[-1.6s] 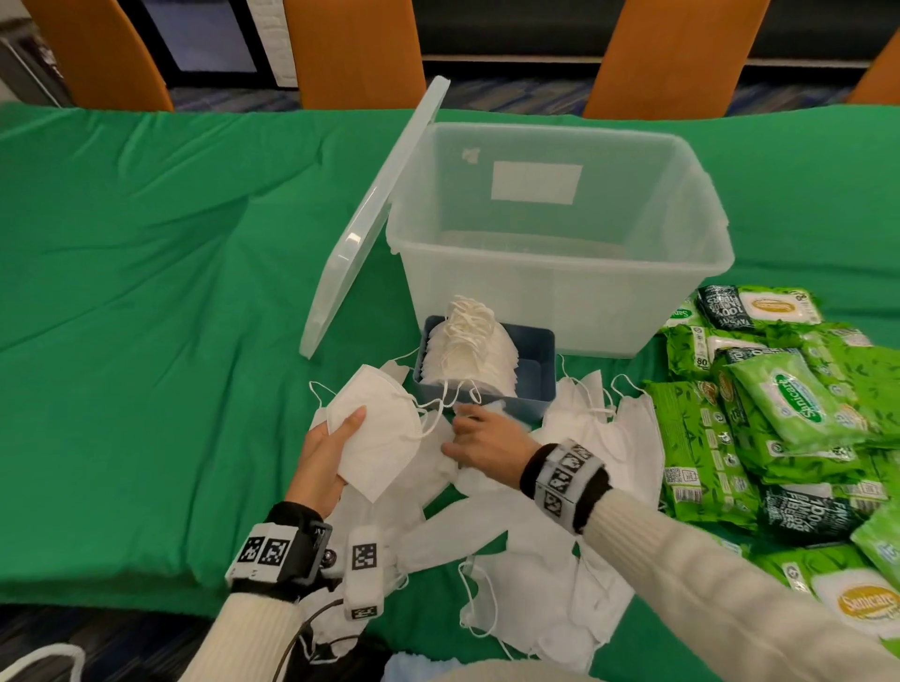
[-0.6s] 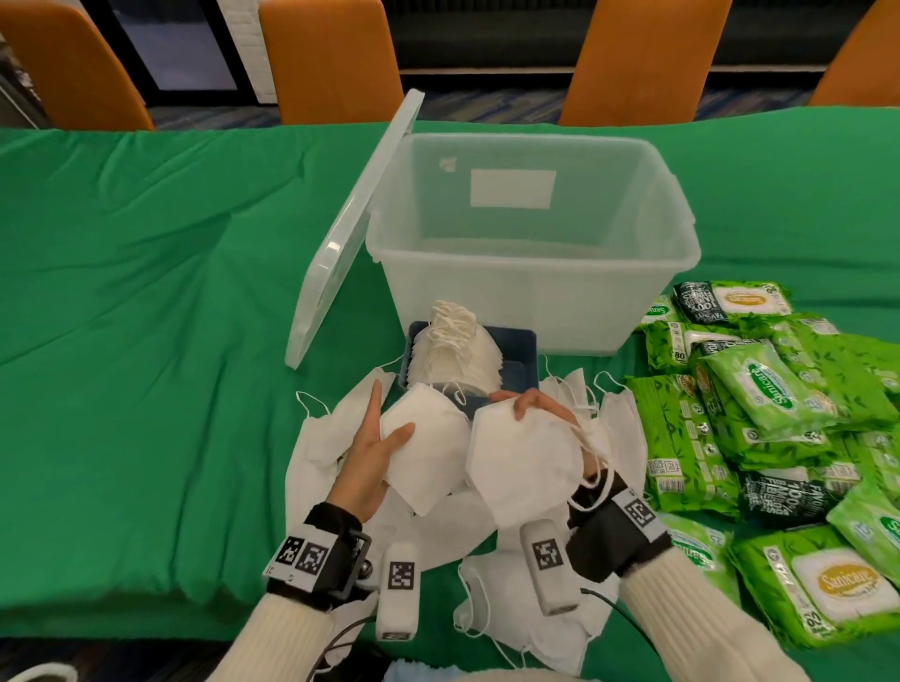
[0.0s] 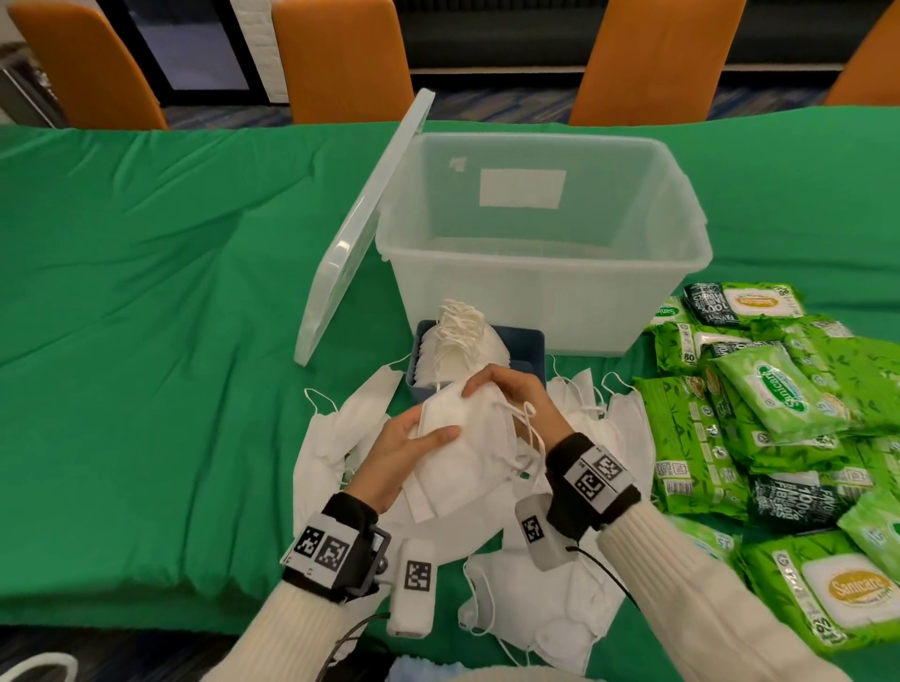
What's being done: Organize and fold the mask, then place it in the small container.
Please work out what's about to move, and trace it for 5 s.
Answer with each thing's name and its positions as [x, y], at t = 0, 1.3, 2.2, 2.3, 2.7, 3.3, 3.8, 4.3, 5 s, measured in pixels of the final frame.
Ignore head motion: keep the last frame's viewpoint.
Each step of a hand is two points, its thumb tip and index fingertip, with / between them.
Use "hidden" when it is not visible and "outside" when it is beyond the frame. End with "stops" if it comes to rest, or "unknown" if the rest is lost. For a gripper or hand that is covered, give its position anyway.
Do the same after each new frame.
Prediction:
stack of folded white masks: [447, 461] [376, 421] [285, 423] [290, 426] [381, 428] [390, 428] [383, 432] [321, 429] [301, 434]
folded white mask: hidden hidden [409, 460] [438, 450] [467, 393] [394, 421] [387, 425] hidden hidden
folded white mask: hidden hidden hidden hidden hidden hidden hidden [408, 467] [425, 442]
left hand: [458, 428]/[457, 405] [368, 416]/[367, 404] [278, 415]/[281, 409] [282, 417]/[287, 412] [366, 417]/[374, 410] [393, 425]/[386, 410] [390, 432]/[385, 413] [322, 422]/[318, 412] [292, 421]/[298, 418]
right hand: [475, 402]/[466, 396] [460, 431]/[457, 407] [417, 450]/[425, 438] [450, 431]/[461, 424] [470, 425]/[470, 399] [453, 411]/[469, 399] [416, 427]/[419, 389] [406, 444]/[405, 436] [446, 428]/[453, 421]

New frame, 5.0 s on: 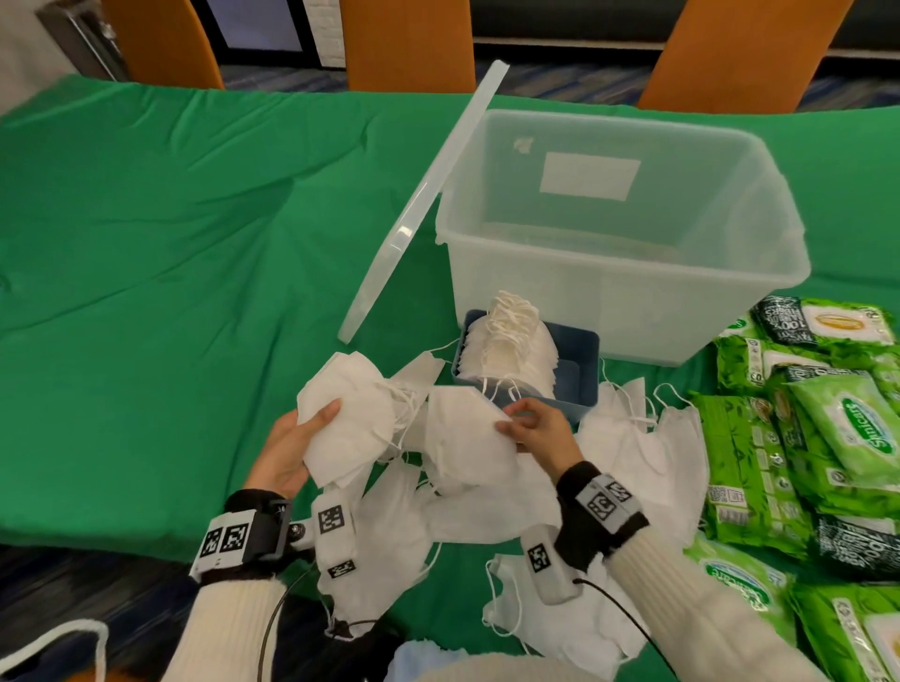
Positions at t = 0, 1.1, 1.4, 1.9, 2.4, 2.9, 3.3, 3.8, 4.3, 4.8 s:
stack of folded white masks: [346, 416] [445, 446] [454, 440] [457, 455] [423, 435] [412, 430] [373, 410] [327, 431] [307, 432] [409, 444]
folded white mask: hidden hidden hidden hidden hidden hidden [454, 455] [423, 437] [453, 461] [563, 416]
left hand: [339, 403]/[344, 399] [437, 420]/[443, 408] [450, 417]/[457, 402] [455, 443]/[460, 420] [415, 421]/[419, 404] [398, 411]/[406, 401] [361, 393]/[365, 381] [313, 417]/[319, 406] [292, 419]/[296, 409] [397, 428]/[398, 418]
right hand: [491, 426]/[500, 419] [450, 400]/[466, 347] [453, 426]/[464, 377] [448, 410]/[458, 397] [488, 417]/[488, 392] [464, 429]/[455, 384] [455, 417]/[455, 394] [457, 450]/[438, 399] [464, 451]/[469, 420] [585, 442]/[584, 441]

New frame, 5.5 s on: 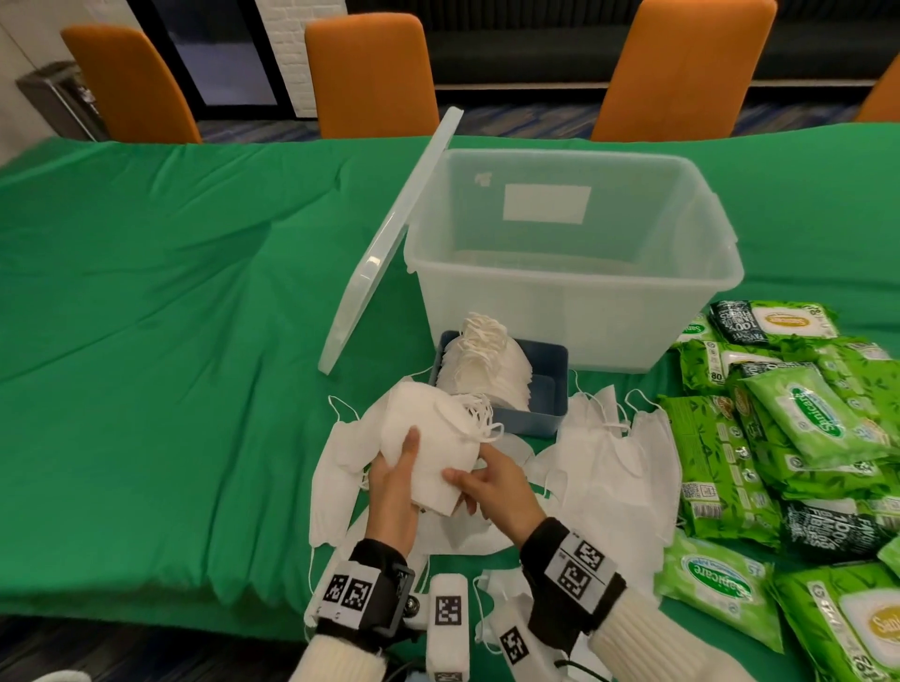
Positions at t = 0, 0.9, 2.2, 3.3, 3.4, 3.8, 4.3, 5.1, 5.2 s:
stack of folded white masks: [429, 444] [423, 473] [449, 455] [388, 481] [398, 481] [446, 465] [457, 451] [428, 449] [438, 453]
folded white mask: [543, 619] [543, 619] [543, 619] [595, 528] [607, 488] [566, 444] [466, 447] hidden hidden
left hand: [413, 432]/[413, 427] [438, 470]/[423, 446] [449, 436]/[445, 430] [389, 464]/[384, 460] [400, 464]/[398, 460] [449, 444]/[435, 439] [404, 424]/[434, 433] [435, 442]/[422, 422] [451, 452]/[435, 426]
right hand: [445, 469]/[452, 450] [475, 468]/[473, 430] [561, 463]/[551, 425] [618, 513]/[620, 470] [634, 507]/[641, 455] [557, 481]/[549, 464] [471, 478]/[478, 463] [536, 435]/[544, 402] [511, 429]/[540, 370]

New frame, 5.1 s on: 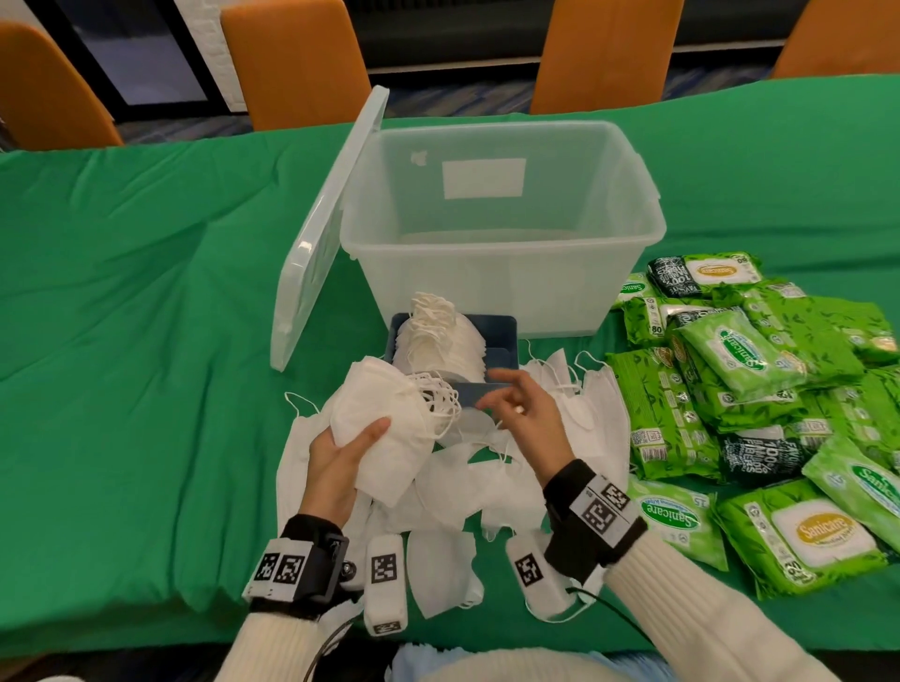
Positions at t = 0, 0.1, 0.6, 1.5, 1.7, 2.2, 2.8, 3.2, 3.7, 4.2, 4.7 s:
stack of folded white masks: [381, 429] [390, 430] [395, 435] [403, 441] [400, 442] [393, 457] [375, 472] [305, 466] [287, 479] [276, 476] [283, 476]
long flat white mask: hidden hidden hidden hidden hidden hidden [572, 422] [568, 418] [553, 428] [538, 410] [488, 497]
left hand: [386, 420]/[374, 403] [400, 427]/[386, 405] [396, 441]/[391, 414] [405, 433]/[398, 413] [406, 430]/[396, 416] [393, 442]/[390, 435] [380, 458]/[372, 452] [307, 448]/[295, 443] [291, 461]/[282, 457] [279, 459]/[268, 451] [287, 460]/[274, 453]
right hand: [483, 401]/[488, 369] [456, 398]/[480, 338] [465, 413]/[460, 369] [469, 397]/[465, 399] [472, 401]/[464, 385] [417, 450]/[416, 441] [456, 446]/[452, 425] [553, 435]/[549, 380] [555, 425]/[556, 407] [567, 446]/[565, 437] [504, 564]/[510, 573]

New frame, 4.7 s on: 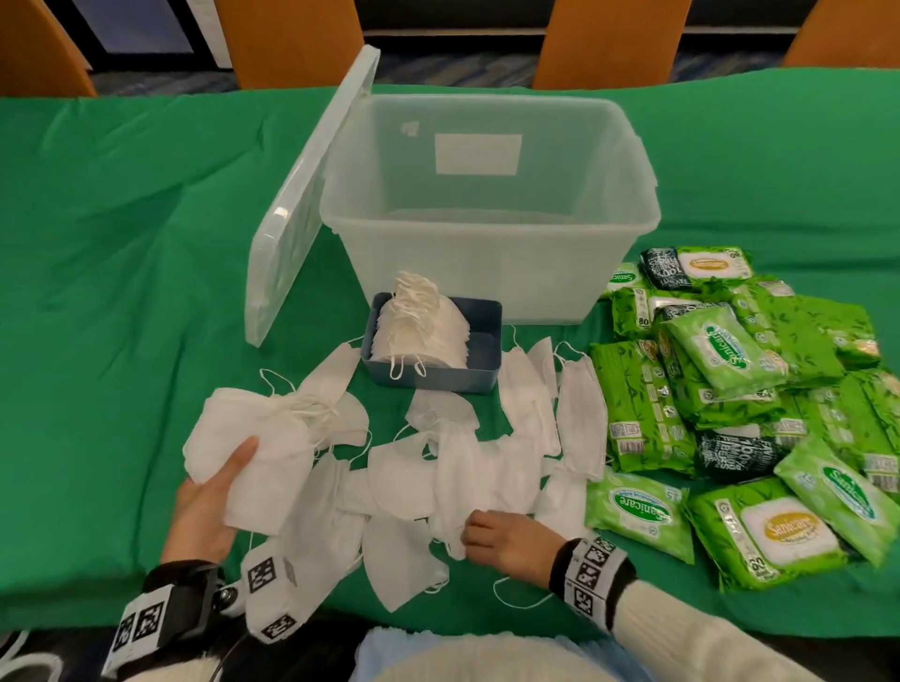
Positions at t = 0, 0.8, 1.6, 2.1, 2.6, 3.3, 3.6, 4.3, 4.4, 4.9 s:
stack of folded white masks: [250, 457] [119, 464] [126, 466] [112, 479] [102, 486] [216, 443] [279, 421] [411, 400] [410, 379] [423, 376]
long flat white mask: [461, 485] [456, 544] stops
long flat white mask: [391, 488] [376, 477] [402, 481] [457, 429] [457, 429] [457, 429] hidden hidden hidden hidden
long flat white mask: [316, 532] [316, 532] [316, 532] [303, 540] [347, 489] [378, 460] stops
long flat white mask: [527, 401] [527, 401] [527, 401] [527, 401] [527, 401] [528, 400] [488, 424] [485, 431] stops
left hand: [254, 441]/[242, 433] [111, 443]/[115, 446] [115, 449]/[119, 450] [103, 463]/[110, 461] [97, 467]/[101, 462] [206, 422]/[216, 422] [277, 400]/[282, 400] [418, 388]/[410, 372] [417, 364]/[413, 349] [427, 354]/[420, 344]
right hand: [474, 551]/[479, 560] [386, 513]/[357, 479] [420, 475]/[425, 447] [348, 534]/[314, 478] [410, 503]/[383, 487] [549, 417]/[546, 408] [488, 473]/[492, 452] [457, 400]/[450, 351] [481, 349]/[473, 315] [498, 353]/[492, 315]

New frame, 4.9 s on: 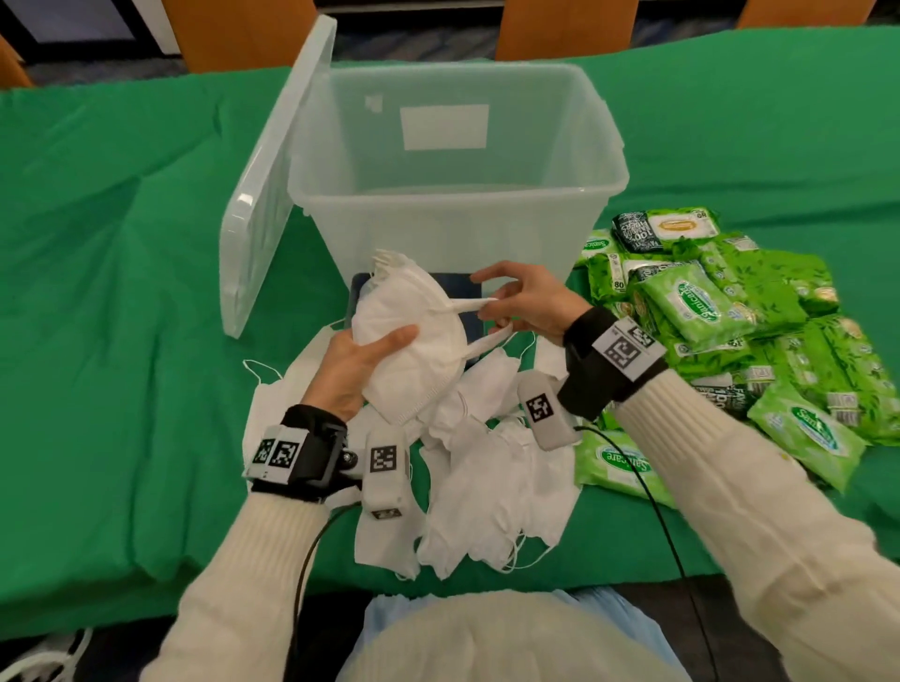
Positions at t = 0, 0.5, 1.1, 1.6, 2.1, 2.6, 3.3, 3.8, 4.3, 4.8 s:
stack of folded white masks: [409, 347] [333, 318] [307, 354] [320, 368] [329, 365] [402, 376] [364, 345] [379, 384] [385, 397] [388, 407]
folded white mask: hidden [503, 476] [492, 395] [517, 332] [572, 247] [432, 338] [368, 342] hidden hidden hidden
left hand: [411, 325]/[404, 316] [333, 301]/[329, 303] [306, 334]/[299, 337] [320, 348]/[316, 354] [321, 343]/[324, 349] [396, 339]/[401, 343] [369, 332]/[364, 323] [386, 373]/[375, 358] [389, 378]/[377, 366] [397, 396]/[387, 381]
right hand: [481, 319]/[472, 284] [512, 472]/[530, 482] [525, 396]/[526, 376] [557, 343]/[549, 319] [573, 288]/[581, 250] [462, 326]/[447, 324] [455, 319]/[436, 316] [489, 343]/[463, 320] [447, 392]/[434, 357] [449, 357]/[448, 331]

